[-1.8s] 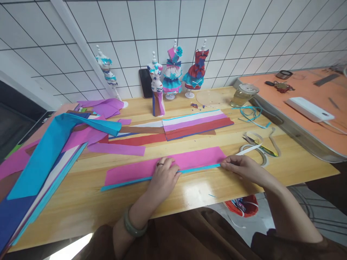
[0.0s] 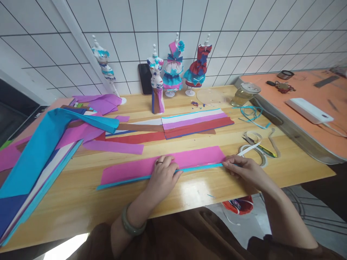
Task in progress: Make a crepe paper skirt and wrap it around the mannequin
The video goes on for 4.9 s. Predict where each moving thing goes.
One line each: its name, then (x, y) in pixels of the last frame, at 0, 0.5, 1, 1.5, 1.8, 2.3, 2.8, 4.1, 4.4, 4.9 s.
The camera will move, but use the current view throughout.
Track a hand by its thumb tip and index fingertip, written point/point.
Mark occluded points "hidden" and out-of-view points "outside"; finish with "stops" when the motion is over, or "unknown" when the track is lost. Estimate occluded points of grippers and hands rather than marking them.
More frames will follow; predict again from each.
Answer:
left hand: (180, 172)/(178, 173) (178, 170)/(178, 172) (177, 169)/(179, 171) (177, 169)/(178, 172) (178, 169)/(179, 168) (172, 169)/(180, 162) (221, 190)/(219, 173) (227, 187)/(222, 171) (227, 186)/(225, 171) (228, 184)/(229, 169)
right hand: (225, 165)/(225, 169) (221, 162)/(224, 168) (221, 162)/(224, 168) (220, 163)/(223, 167) (220, 162)/(224, 168) (221, 163)/(224, 166) (220, 163)/(224, 167) (242, 155)/(238, 148) (241, 159)/(232, 152) (241, 159)/(232, 157)

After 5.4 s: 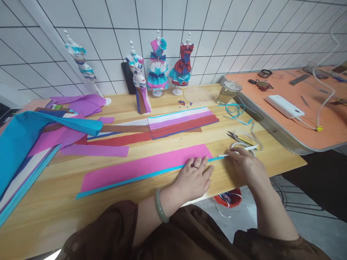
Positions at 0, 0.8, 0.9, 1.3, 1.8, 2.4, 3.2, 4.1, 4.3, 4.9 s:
left hand: (212, 181)/(213, 166) (212, 181)/(212, 167) (212, 180)/(212, 167) (212, 180)/(211, 168) (212, 180)/(212, 167) (214, 179)/(214, 168) (214, 184)/(212, 170) (151, 205)/(151, 181) (134, 206)/(136, 185) (115, 212)/(116, 189)
right hand: (234, 158)/(226, 152) (222, 158)/(223, 148) (221, 160)/(221, 150) (221, 162)/(221, 152) (220, 157)/(221, 148) (221, 158)/(223, 147) (228, 159)/(231, 149) (185, 181)/(178, 171) (170, 186)/(162, 177) (153, 193)/(146, 182)

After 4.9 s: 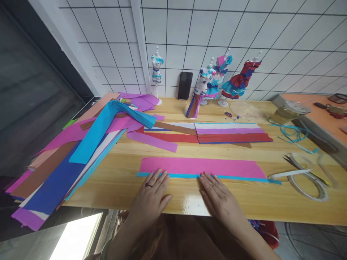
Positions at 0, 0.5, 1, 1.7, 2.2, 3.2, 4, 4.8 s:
left hand: (169, 196)/(171, 176) (146, 189)/(145, 172) (142, 186)/(140, 171) (132, 189)/(135, 172) (132, 189)/(135, 171) (136, 172)/(136, 174) (146, 159)/(145, 162) (146, 170)/(141, 174)
right hand: (204, 191)/(199, 178) (186, 194)/(180, 180) (217, 192)/(217, 179) (145, 200)/(142, 183) (161, 197)/(156, 182) (204, 197)/(197, 185) stops

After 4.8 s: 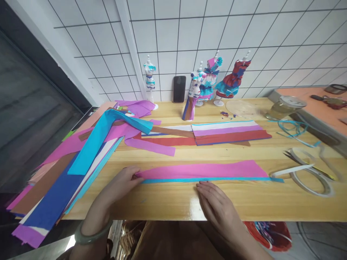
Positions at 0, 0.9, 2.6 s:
yellow-handled thread snips: (310, 165) (310, 165) (336, 160)
left hand: (144, 177)/(140, 181) (153, 181)/(154, 175) (143, 175)/(136, 158)
right hand: (204, 199)/(196, 189) (206, 197)/(197, 188) outside

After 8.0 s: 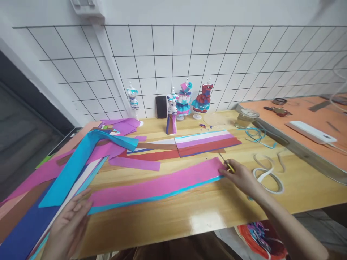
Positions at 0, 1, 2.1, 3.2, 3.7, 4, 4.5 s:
pink crepe paper strip with blue edging: (163, 187) (206, 94) (144, 148) stops
yellow-handled thread snips: (228, 164) outside (173, 135) (178, 155) (174, 166) stops
left hand: (97, 199)/(92, 188) (177, 167)/(174, 147) (167, 154)/(165, 150) (163, 148)/(159, 144) (164, 150)/(162, 149) (166, 151)/(164, 150) (167, 152)/(166, 152)
right hand: (221, 169)/(225, 171) outside (165, 139)/(170, 140) (179, 153)/(174, 160) (175, 159)/(171, 171) (175, 158)/(170, 171) (177, 156)/(172, 170)

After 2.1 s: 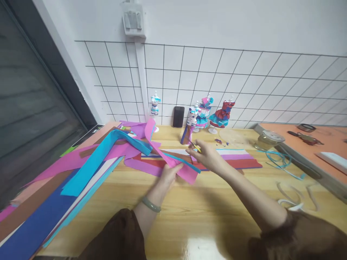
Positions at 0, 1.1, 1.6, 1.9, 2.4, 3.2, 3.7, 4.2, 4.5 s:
pink crepe paper strip with blue edging: (163, 155) (162, 156) (161, 157) (162, 157) (162, 157) (162, 157) (164, 157) (168, 155) (167, 161)
yellow-handled thread snips: (196, 147) (195, 168) (191, 178) (192, 178) (193, 177) (193, 177) (201, 169) (203, 171) (198, 178)
left hand: (185, 164)/(182, 160) (181, 158)/(177, 152) (182, 160)/(179, 158) (183, 161)/(181, 160) (184, 162)/(182, 162) (184, 162)/(182, 160) (185, 164)/(184, 164) (184, 162)/(184, 160) (169, 153)/(170, 153)
right hand: (188, 150)/(191, 151) (197, 165)/(190, 171) (193, 171)/(188, 183) (194, 170)/(186, 183) (196, 168)/(189, 182) (196, 169)/(189, 184) (203, 164)/(195, 170) (192, 173)/(198, 182) (188, 180)/(193, 187)

